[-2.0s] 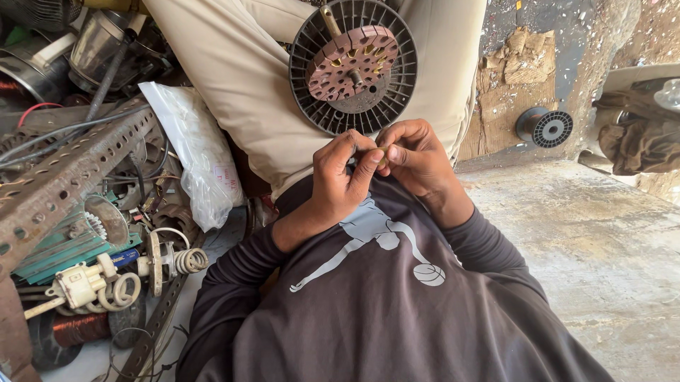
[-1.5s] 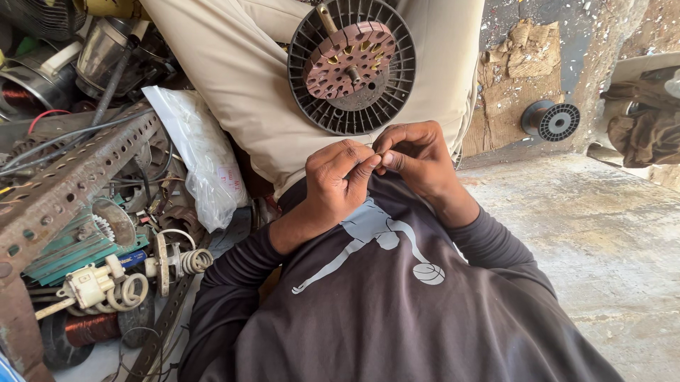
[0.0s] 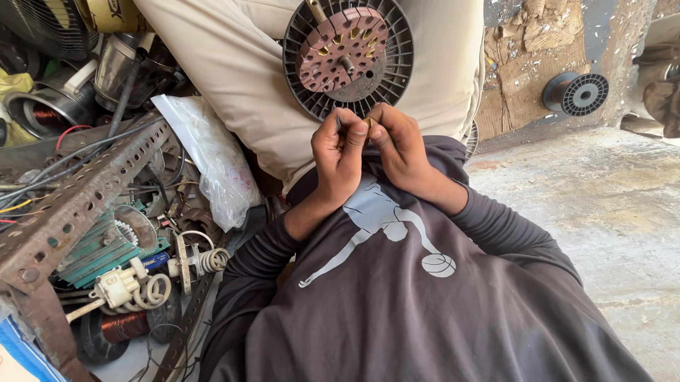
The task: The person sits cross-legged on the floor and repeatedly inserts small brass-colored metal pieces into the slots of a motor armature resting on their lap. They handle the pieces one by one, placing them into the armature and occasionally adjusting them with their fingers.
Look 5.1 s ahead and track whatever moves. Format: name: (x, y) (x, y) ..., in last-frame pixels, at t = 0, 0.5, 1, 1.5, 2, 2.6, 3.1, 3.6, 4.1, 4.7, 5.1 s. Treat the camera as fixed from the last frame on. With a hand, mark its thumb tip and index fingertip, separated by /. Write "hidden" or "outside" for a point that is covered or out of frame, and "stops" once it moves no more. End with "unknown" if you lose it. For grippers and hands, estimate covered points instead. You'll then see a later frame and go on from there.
left hand: (363, 122)/(360, 133) (357, 116)/(353, 119) (352, 115)/(357, 120) (366, 122)/(360, 128) (371, 129)/(368, 127) (371, 131)/(367, 127) (364, 123)/(361, 128) (363, 118)/(360, 119) (357, 117)/(366, 120) (357, 131)/(354, 126) (358, 133)/(348, 135)
right hand: (370, 125)/(375, 135) (369, 127)/(373, 121) (376, 110)/(376, 101) (385, 121)/(378, 120) (383, 133)/(381, 129) (376, 133)/(379, 132) (376, 132)/(373, 128) (368, 118)/(372, 123) (375, 121)/(358, 124) (374, 129)/(374, 125) (377, 127)/(381, 127)

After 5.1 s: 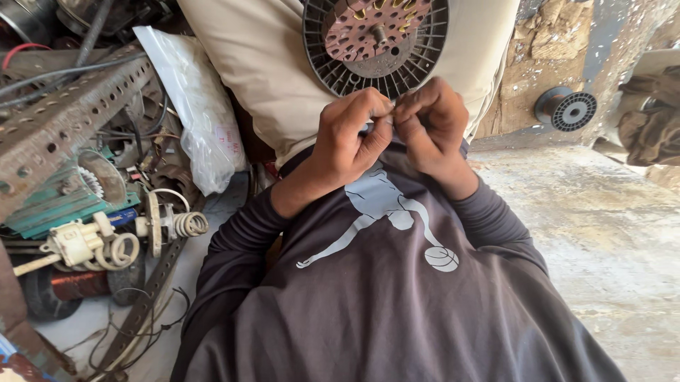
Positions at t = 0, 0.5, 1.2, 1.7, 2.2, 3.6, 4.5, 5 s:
slotted motor armature with shaft: (375, 23) (375, 23) (375, 23) (375, 23) (387, 37) (390, 37) (382, 39) (396, 61)
small brass-colored insert: (392, 106) (389, 113) (378, 115) (371, 97) hidden hidden hidden hidden
left hand: (387, 116)/(378, 117) (385, 116)/(380, 115) (375, 116)/(367, 118) (336, 87)/(322, 72) (349, 48)/(347, 18) (379, 57)/(357, 18) (369, 59)/(340, 12) (367, 73)/(352, 39)
right hand: (405, 113)/(409, 114) (395, 116)/(406, 104) (389, 114)/(393, 114) (369, 94)/(376, 85) (375, 49)/(387, 47) (387, 46)/(383, 40) (368, 33)/(390, 4) (397, 58)/(407, 44)

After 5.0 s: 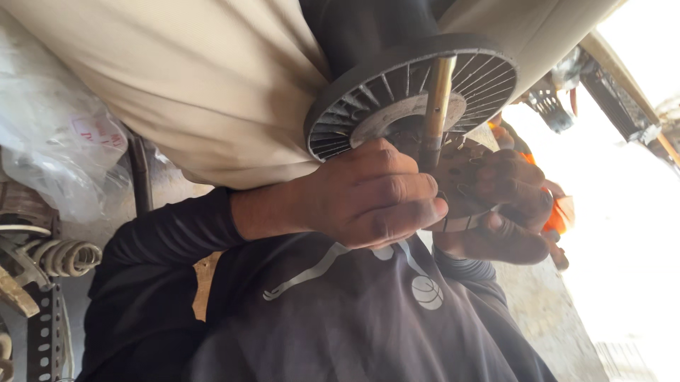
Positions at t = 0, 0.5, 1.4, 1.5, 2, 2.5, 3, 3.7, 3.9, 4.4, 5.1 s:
slotted motor armature with shaft: (452, 191) (456, 188) (450, 181) (453, 181) (486, 170) (517, 198) (516, 224) stops
small brass-colored insert: hidden hidden hidden hidden hidden hidden hidden (426, 250) (430, 250) (453, 268) (460, 285)
left hand: (420, 206)/(441, 204) (422, 217)/(449, 208) (438, 198)/(444, 191) (438, 193)/(430, 208) (485, 211)/(528, 174) (495, 202)/(514, 165) (476, 274)/(472, 257) (435, 265)/(427, 259) (444, 270)/(433, 262) (459, 285)/(455, 281) (466, 295)/(465, 292)
right hand: (458, 195)/(490, 210) (444, 209)/(491, 221) (448, 198)/(506, 191) (456, 199)/(507, 189) (516, 191)/(521, 160) unknown

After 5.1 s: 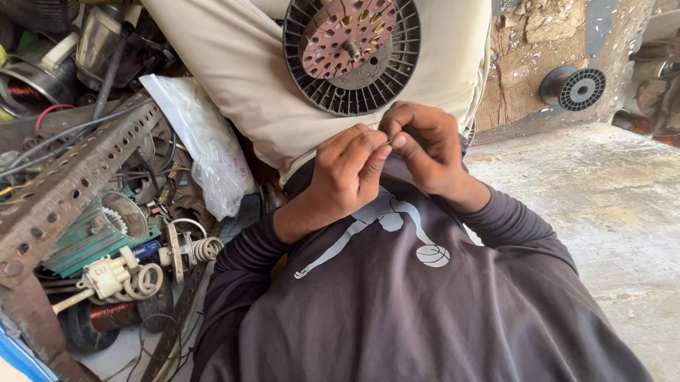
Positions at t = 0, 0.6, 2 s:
small brass-colored insert: (389, 142) (387, 137) (380, 120)
left hand: (389, 143)/(383, 139) (386, 133)/(379, 136) (362, 129)/(364, 125)
right hand: (392, 138)/(392, 141) (396, 139)/(389, 136) (385, 121)/(387, 112)

